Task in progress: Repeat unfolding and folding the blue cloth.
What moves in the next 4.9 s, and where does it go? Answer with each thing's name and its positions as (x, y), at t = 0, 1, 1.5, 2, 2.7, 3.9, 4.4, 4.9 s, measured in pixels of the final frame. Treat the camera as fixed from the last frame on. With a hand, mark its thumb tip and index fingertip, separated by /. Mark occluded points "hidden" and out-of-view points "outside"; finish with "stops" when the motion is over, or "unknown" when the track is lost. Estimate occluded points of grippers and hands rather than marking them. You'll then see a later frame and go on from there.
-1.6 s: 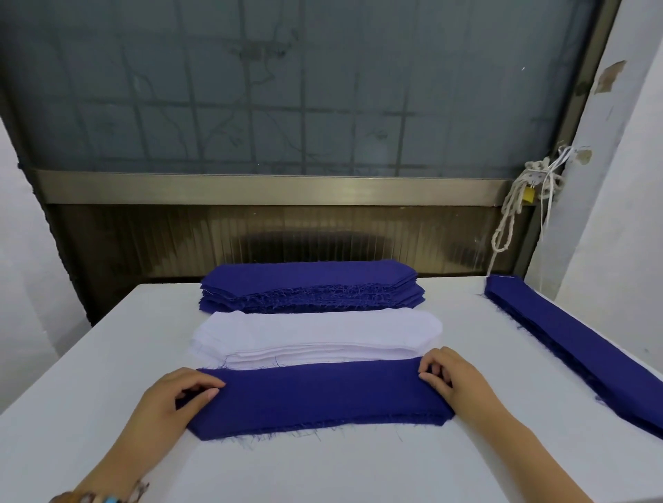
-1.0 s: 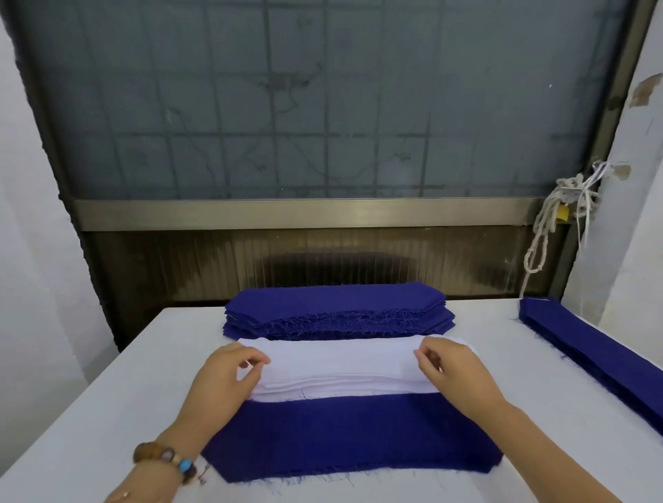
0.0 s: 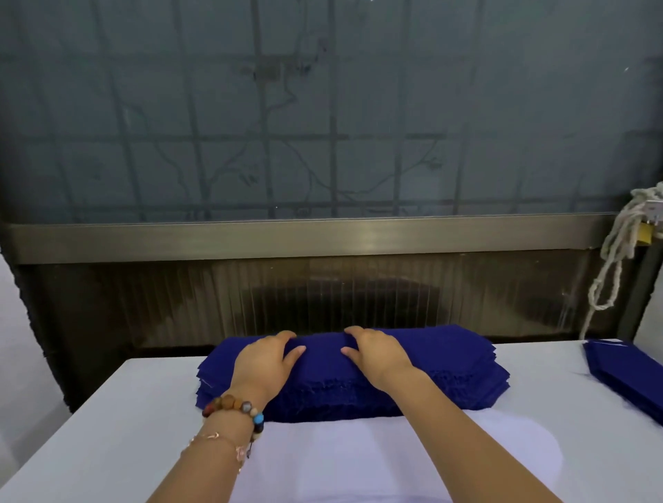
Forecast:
left hand: (303, 338)/(296, 322) (295, 331)/(295, 332) (289, 335)/(290, 330) (299, 341)/(294, 342) (285, 353)/(298, 327) (293, 337)/(290, 336) (263, 358)/(248, 355) (227, 351)/(226, 348)
right hand: (342, 343)/(346, 321) (342, 345)/(336, 322) (343, 346)/(342, 327) (346, 344)/(349, 330) (350, 332)/(354, 337) (415, 346)/(422, 328) (456, 347)/(476, 351) (459, 330)/(459, 331)

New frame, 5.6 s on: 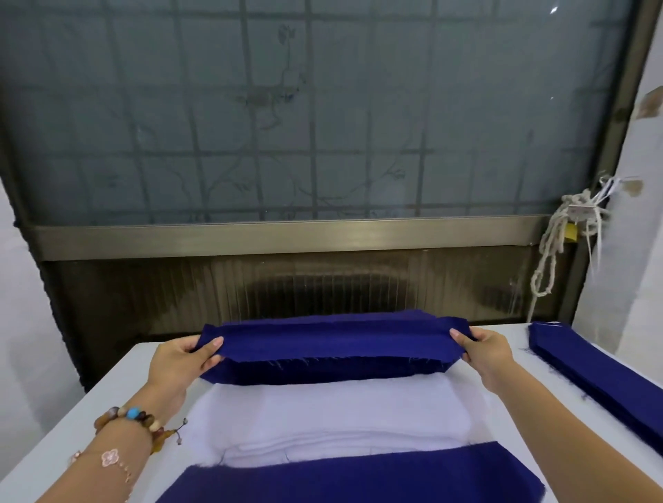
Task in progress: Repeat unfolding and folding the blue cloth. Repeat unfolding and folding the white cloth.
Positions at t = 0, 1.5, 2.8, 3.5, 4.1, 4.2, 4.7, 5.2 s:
blue cloth piece: (331, 341) (343, 500) (345, 499) outside outside stops
left hand: (218, 340)/(220, 338) (181, 485)/(177, 471) outside/(176, 497) outside (233, 471)/(229, 480) (248, 435)/(254, 442) (310, 396)/(310, 383) (307, 401)/(306, 378)
right hand: (452, 331)/(454, 331) (499, 448)/(510, 464) (515, 465)/(502, 459) (469, 478)/(469, 481) (437, 457)/(448, 472) (417, 436)/(421, 448) (342, 394)/(347, 386) (338, 394)/(337, 371)

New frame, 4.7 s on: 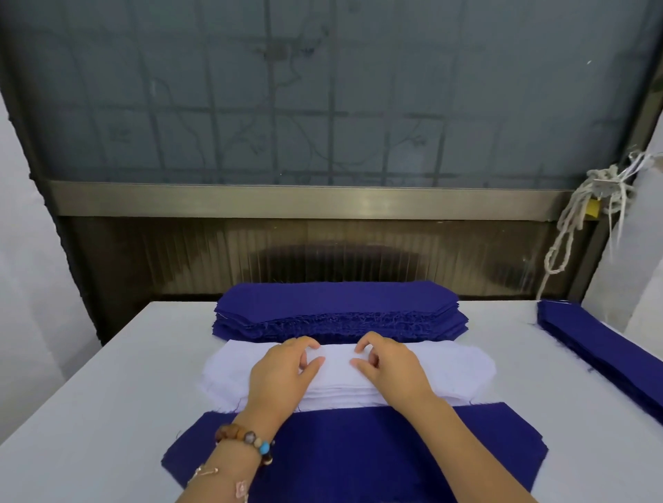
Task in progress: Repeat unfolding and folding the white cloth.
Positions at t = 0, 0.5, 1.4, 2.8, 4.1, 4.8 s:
white cloth piece: (342, 366) (341, 368) (342, 367) (357, 364) (355, 369) (363, 434)
left hand: (322, 354)/(322, 342) (318, 358)/(317, 338) (311, 360)/(313, 361) (280, 360)/(258, 352) (226, 356)/(227, 361) (216, 432)/(215, 430)
right hand: (352, 354)/(357, 347) (349, 354)/(348, 333) (349, 354)/(346, 341) (446, 356)/(468, 343) (492, 356)/(493, 352) (523, 413)/(515, 414)

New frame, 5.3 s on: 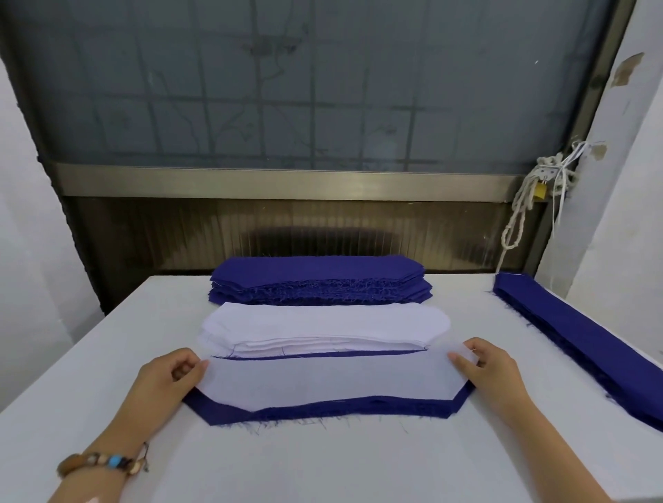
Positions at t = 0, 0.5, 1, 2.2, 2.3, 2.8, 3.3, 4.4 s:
left hand: (204, 364)/(196, 381) (197, 369)/(182, 383) (206, 368)/(188, 384) (234, 394)/(217, 378) (236, 399)/(216, 379) (237, 349)/(228, 358) (308, 315)/(308, 313) (306, 325)/(305, 322)
right hand: (450, 356)/(455, 359) (447, 361)/(457, 369) (450, 358)/(459, 367) (422, 385)/(432, 373) (419, 389)/(430, 372) (413, 340)/(421, 351) (334, 314)/(335, 306) (332, 315)/(332, 306)

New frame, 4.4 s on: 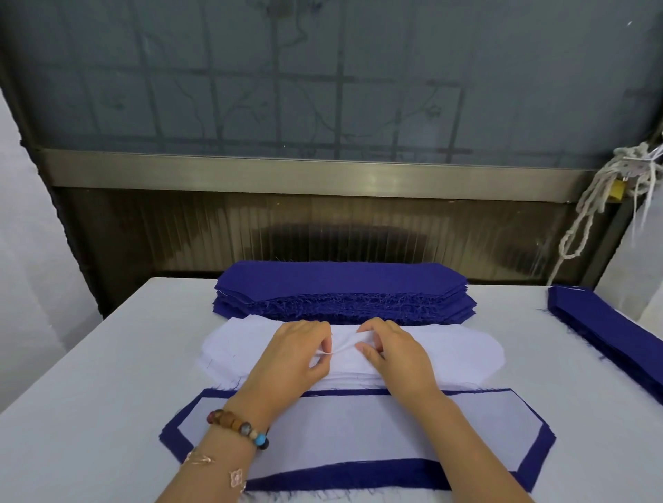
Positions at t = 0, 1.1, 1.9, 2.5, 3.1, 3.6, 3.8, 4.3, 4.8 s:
white cloth piece: (347, 347) (344, 349) (342, 349) (355, 347) (359, 349) (360, 341) (366, 343) (373, 330) (357, 409)
left hand: (328, 351)/(327, 349) (308, 354)/(303, 348) (309, 343)/(299, 341) (286, 333)/(268, 320) (258, 326)/(243, 319) (238, 306)/(234, 302) (244, 309)/(242, 301) (251, 301)/(247, 301) (221, 387)/(218, 404)
right hand: (358, 339)/(358, 326) (361, 341)/(371, 332) (363, 340)/(362, 333) (431, 344)/(434, 336) (473, 351)/(485, 354) (500, 333)/(508, 335) (506, 334)/(504, 337) (524, 340)/(521, 334) (518, 396)/(508, 396)

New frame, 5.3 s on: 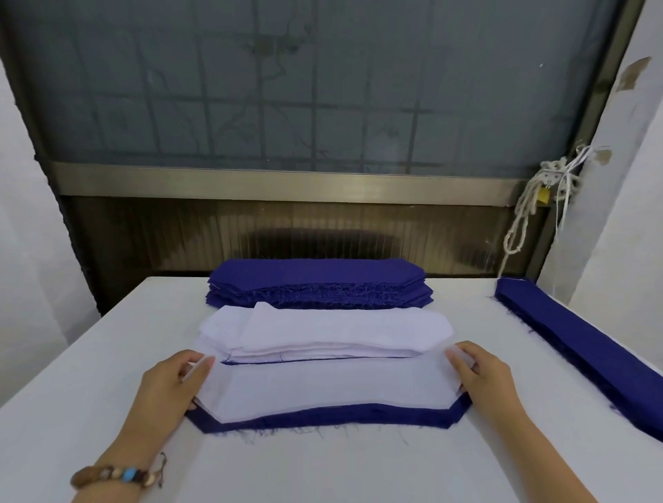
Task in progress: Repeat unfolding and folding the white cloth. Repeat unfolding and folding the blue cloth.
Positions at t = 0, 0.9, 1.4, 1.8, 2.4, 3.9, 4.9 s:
left hand: (210, 360)/(211, 372) (199, 378)/(203, 366) (194, 380)/(202, 366) (242, 380)/(254, 371) (235, 387)/(230, 388) (276, 268)/(274, 266) (275, 256)/(273, 260)
right hand: (451, 353)/(446, 359) (454, 370)/(454, 349) (460, 372)/(447, 363) (432, 361)/(418, 360) (390, 383)/(394, 384) (322, 274)/(313, 264) (307, 271)/(316, 255)

